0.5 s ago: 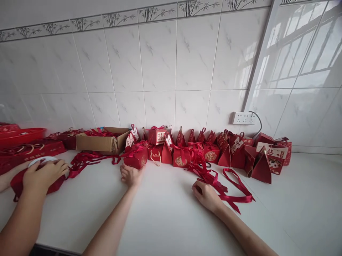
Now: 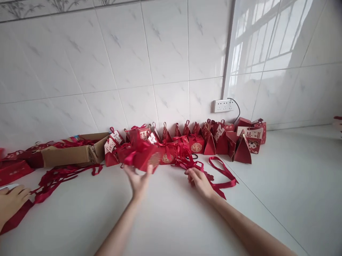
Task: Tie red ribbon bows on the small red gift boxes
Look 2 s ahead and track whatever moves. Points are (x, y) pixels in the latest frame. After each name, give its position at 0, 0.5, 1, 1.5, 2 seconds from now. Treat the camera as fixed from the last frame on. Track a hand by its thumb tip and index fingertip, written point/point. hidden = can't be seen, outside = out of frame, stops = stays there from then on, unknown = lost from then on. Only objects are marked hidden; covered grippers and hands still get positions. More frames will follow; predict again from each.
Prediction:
small red gift box with ribbon bow: (145, 158) (190, 169) (180, 172) (192, 185) (191, 193)
left hand: (150, 161)/(133, 157) (188, 181)/(176, 159) (170, 165)/(169, 160) (171, 164)/(173, 168) (180, 168)/(177, 175)
right hand: (189, 168)/(187, 174) (199, 163)/(194, 162) (203, 160)/(198, 169) (196, 165)/(200, 171) (197, 164)/(198, 170)

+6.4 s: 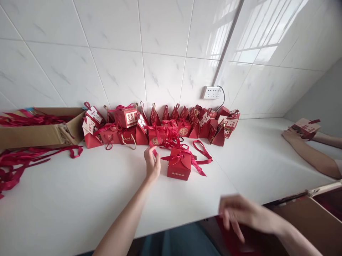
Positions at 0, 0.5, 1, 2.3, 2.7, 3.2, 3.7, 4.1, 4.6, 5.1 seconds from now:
left hand: (158, 153)/(158, 149) (164, 157)/(166, 157) (164, 155)/(162, 163) (164, 155)/(160, 165) (168, 158)/(164, 166) (161, 156)/(156, 166) (159, 161)/(155, 166) (152, 160)/(148, 171) (168, 158)/(161, 162) (169, 160)/(159, 166)
right hand: (211, 190)/(212, 199) (180, 149)/(182, 154) (181, 153)/(188, 157) (186, 161)/(193, 165) (185, 153)/(191, 161) stops

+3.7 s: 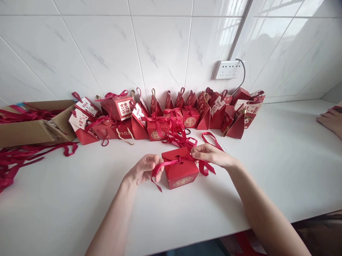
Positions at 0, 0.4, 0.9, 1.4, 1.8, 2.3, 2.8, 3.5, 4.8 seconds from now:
left hand: (156, 166)/(152, 169) (145, 165)/(142, 176) (168, 159)/(161, 163) (170, 162)/(158, 168) (167, 160)/(156, 167) (165, 160)/(155, 166) (164, 160)/(159, 166) (165, 160)/(163, 164) (171, 149)/(167, 151)
right hand: (191, 154)/(199, 162) (190, 154)/(197, 162) (190, 156)/(197, 163) (190, 155)/(199, 162) (192, 158)/(201, 160) (194, 160)/(200, 160) (188, 158)/(184, 160) (179, 153)/(178, 148) (175, 157)/(181, 152)

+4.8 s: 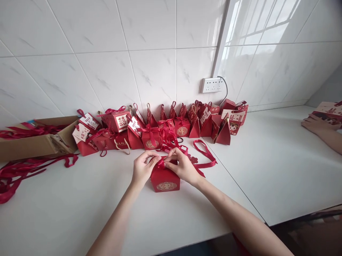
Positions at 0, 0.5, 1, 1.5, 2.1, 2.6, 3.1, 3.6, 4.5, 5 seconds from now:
small red gift box with ribbon bow: (166, 176) (164, 180) (165, 178) (166, 179) (165, 178) (163, 183) (162, 184) stops
left hand: (160, 156)/(158, 158) (161, 163)/(160, 165) (161, 165)/(163, 172) (163, 165)/(166, 171) (155, 161)/(156, 161) (158, 163)/(164, 161) (160, 162)/(156, 165) (161, 169)/(163, 172) (163, 167)/(159, 175) (159, 166)/(156, 173)
right hand: (164, 163)/(170, 158) (162, 163)/(169, 159) (166, 162)/(169, 162) (167, 163)/(167, 163) (164, 163)/(165, 163) (162, 166)/(160, 169) (159, 171)/(170, 168) (163, 167)/(169, 165) (165, 166)/(171, 169) (168, 167)/(168, 169)

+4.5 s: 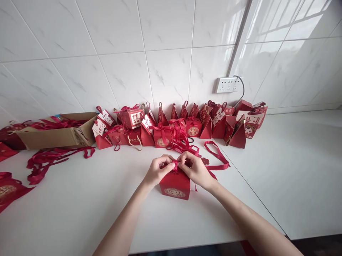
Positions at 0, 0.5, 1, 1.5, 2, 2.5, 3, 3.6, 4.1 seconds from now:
left hand: (175, 163)/(172, 170) (172, 161)/(168, 167) (171, 161)/(166, 167) (171, 162)/(167, 168) (169, 162)/(164, 168) (164, 164)/(158, 168) (172, 165)/(172, 167) (170, 166)/(170, 166) (172, 170)/(168, 172)
right hand: (178, 162)/(184, 165) (180, 163)/(180, 165) (177, 168)/(177, 168) (180, 165)/(179, 170) (183, 162)/(181, 167) (188, 165)/(183, 171) (174, 168)/(173, 164) (176, 170)/(173, 169) (174, 171)/(174, 166)

